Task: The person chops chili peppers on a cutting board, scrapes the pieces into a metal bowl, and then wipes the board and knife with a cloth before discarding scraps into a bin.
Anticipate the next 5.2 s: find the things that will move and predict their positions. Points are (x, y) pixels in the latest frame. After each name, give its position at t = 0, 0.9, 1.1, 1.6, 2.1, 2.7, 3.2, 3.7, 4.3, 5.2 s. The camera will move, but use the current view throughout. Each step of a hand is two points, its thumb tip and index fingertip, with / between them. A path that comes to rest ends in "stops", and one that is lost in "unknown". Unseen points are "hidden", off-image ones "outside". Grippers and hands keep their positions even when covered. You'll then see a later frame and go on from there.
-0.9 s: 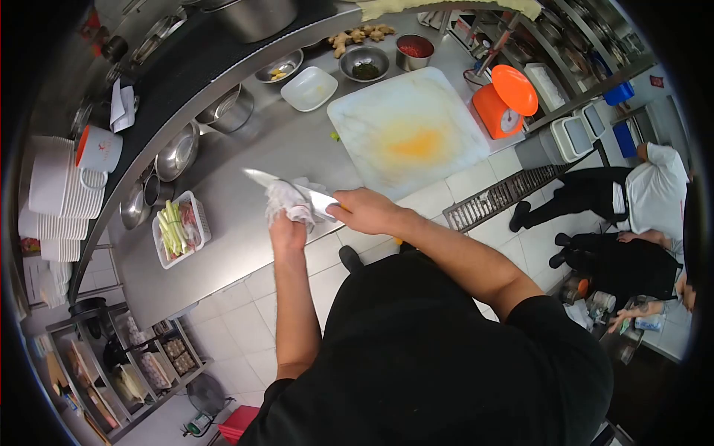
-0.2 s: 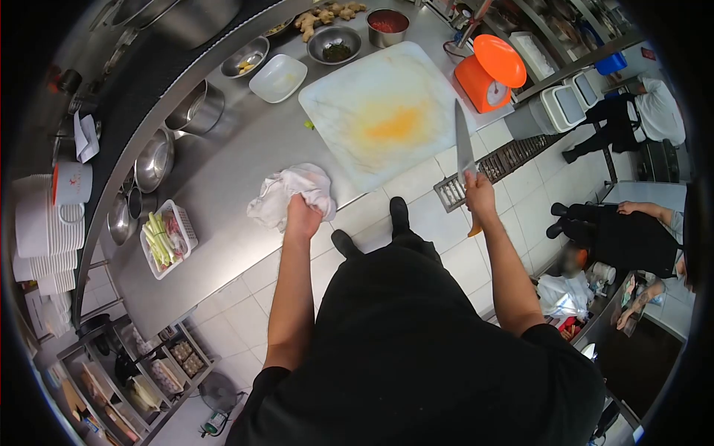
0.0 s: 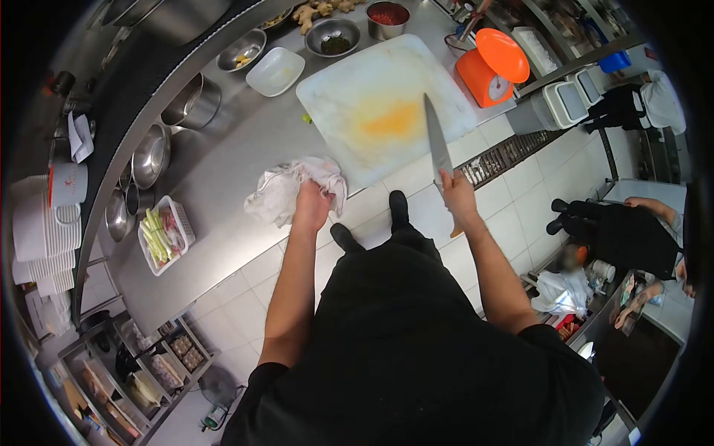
chef's knife with orange handle: (442, 163) (384, 169) (370, 169) (324, 176) (301, 194) (407, 167) (435, 163) (405, 176) (369, 192) (361, 182)
white cloth: (310, 182) (297, 184) (210, 219) (262, 209) (266, 202) (194, 230) (298, 178) (306, 173) (299, 167) (303, 162)
left hand: (314, 170)/(327, 164) (280, 176)/(293, 169) (169, 237)/(184, 201) (252, 199)/(262, 182) (281, 182)/(281, 178) (184, 210)/(191, 211) (327, 174)/(325, 169) (331, 158)/(336, 154) (304, 148)/(305, 145) (319, 146)/(323, 144)
right hand: (442, 171)/(447, 182) (387, 181)/(398, 195) (377, 175)/(387, 190) (332, 186)/(347, 199) (310, 206)/(326, 210) (413, 180)/(426, 193) (437, 169)/(441, 180) (408, 184)/(415, 194) (379, 195)/(389, 201) (366, 185)/(375, 189)

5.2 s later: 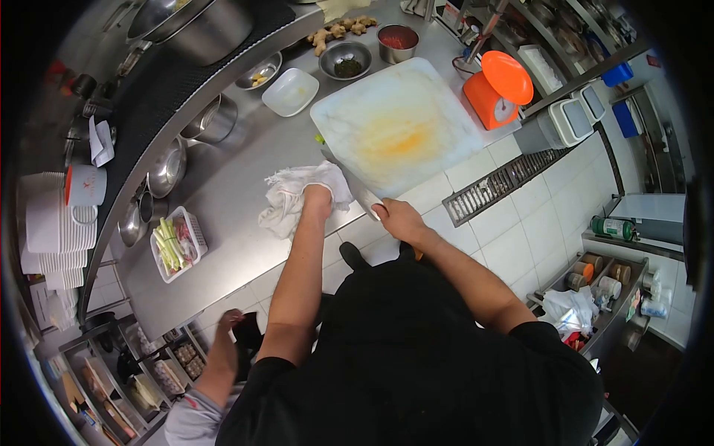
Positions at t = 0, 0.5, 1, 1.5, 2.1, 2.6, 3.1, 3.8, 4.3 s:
chef's knife with orange handle: (370, 203) (380, 197) (439, 175) (396, 183) (436, 167) (368, 191) (437, 159) (411, 164) (460, 160)
white cloth: (316, 182) (314, 185) (305, 179) (328, 172) stops
left hand: (331, 167)/(335, 164) (322, 170)/(325, 165) (305, 167)/(307, 171) (342, 157)/(344, 158) (329, 150)/(335, 151) (331, 153)/(332, 150) (330, 151)/(330, 147) (325, 147)/(327, 146) (326, 154)/(330, 154)
right hand: (375, 206)/(384, 209) (388, 203)/(400, 216) (444, 180)/(448, 193) (399, 188)/(406, 194) (438, 173)/(440, 188) (378, 191)/(386, 195) (437, 162)/(440, 174) (416, 170)/(421, 178) (458, 163)/(460, 176)

